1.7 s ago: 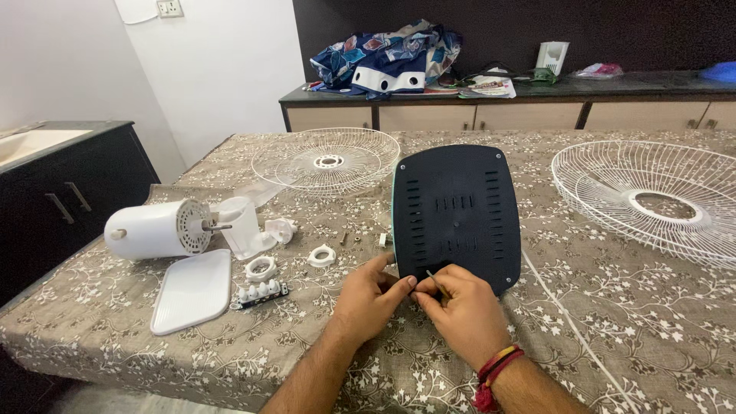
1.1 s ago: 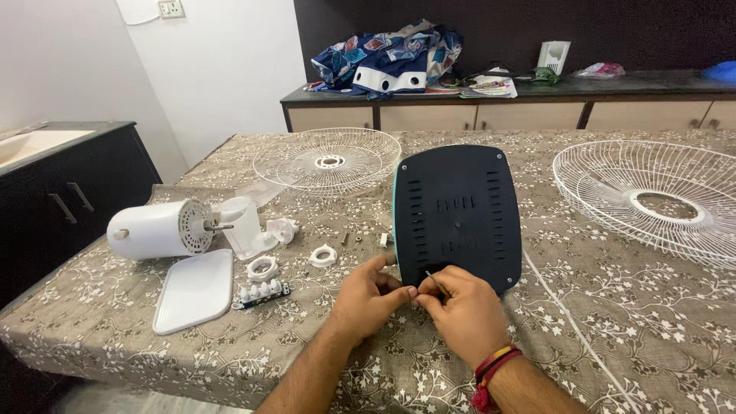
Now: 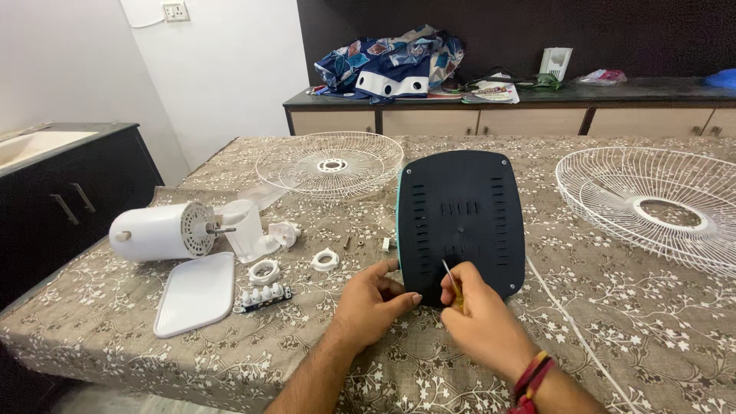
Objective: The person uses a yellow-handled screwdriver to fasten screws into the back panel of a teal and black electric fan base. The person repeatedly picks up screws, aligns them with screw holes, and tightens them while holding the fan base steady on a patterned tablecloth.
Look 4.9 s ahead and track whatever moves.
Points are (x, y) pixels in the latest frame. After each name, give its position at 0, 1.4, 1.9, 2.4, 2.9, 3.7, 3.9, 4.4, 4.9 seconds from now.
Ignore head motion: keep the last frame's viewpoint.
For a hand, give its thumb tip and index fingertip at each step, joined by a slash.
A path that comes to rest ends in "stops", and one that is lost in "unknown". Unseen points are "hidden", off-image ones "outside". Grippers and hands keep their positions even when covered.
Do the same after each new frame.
yellow-handled screwdriver: (457, 292) (521, 234) (448, 283) (449, 293) (464, 309) (454, 300) (439, 300) stops
right hand: (448, 310)/(447, 294) (517, 235)/(508, 235) (451, 287)/(446, 284) (446, 296)/(445, 286) (456, 306)/(459, 305) (436, 296)/(448, 301) (419, 294)/(436, 292) (439, 306)/(442, 295) (433, 304)/(433, 285)

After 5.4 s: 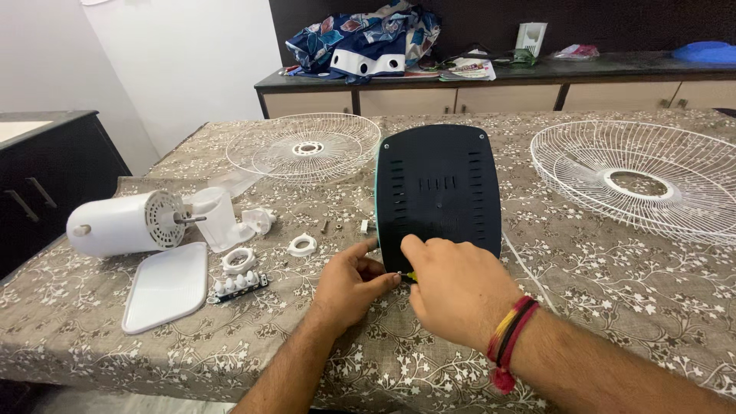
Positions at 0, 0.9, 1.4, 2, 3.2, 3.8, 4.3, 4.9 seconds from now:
right hand: (413, 284)/(419, 264) (407, 259)/(424, 259) (402, 274)/(425, 276) (411, 266)/(429, 259) (424, 284)/(412, 261) (425, 289)/(422, 278) (427, 302)/(428, 303) (409, 302)/(414, 305)

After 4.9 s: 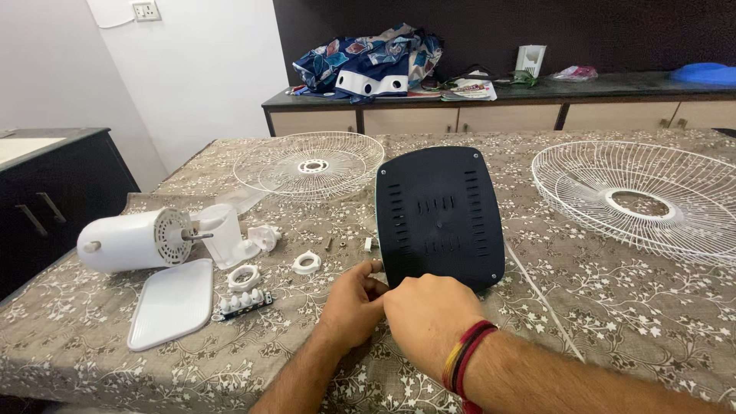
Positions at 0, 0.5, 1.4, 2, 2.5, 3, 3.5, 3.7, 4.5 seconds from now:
teal and black fan base: (440, 221) (441, 223) (439, 224) (441, 227) (437, 227) (435, 229) (426, 225) (433, 226) (449, 236)
yellow-handled screwdriver: hidden (416, 298) (442, 269) (457, 252) (522, 258) (517, 261) (545, 254) (563, 252) (516, 295)
small silver screw: hidden (405, 296) (406, 298) (409, 297) (395, 292) (377, 276) (360, 261) (364, 240) (386, 209)
left hand: (397, 296)/(385, 266) (399, 296)/(386, 267) (398, 296)/(389, 275) (401, 293)/(394, 272) (388, 284)/(386, 265) (389, 288)/(376, 263) (392, 279)/(370, 263) (390, 264)/(374, 245) (404, 287)/(389, 252)
right hand: (413, 325)/(417, 328) (430, 299)/(433, 293) (435, 316)/(438, 315) (452, 261)/(457, 267) (508, 253)/(498, 258) (487, 264)/(486, 251) (526, 248)/(525, 231) (548, 260)/(543, 234) (497, 243)/(503, 249)

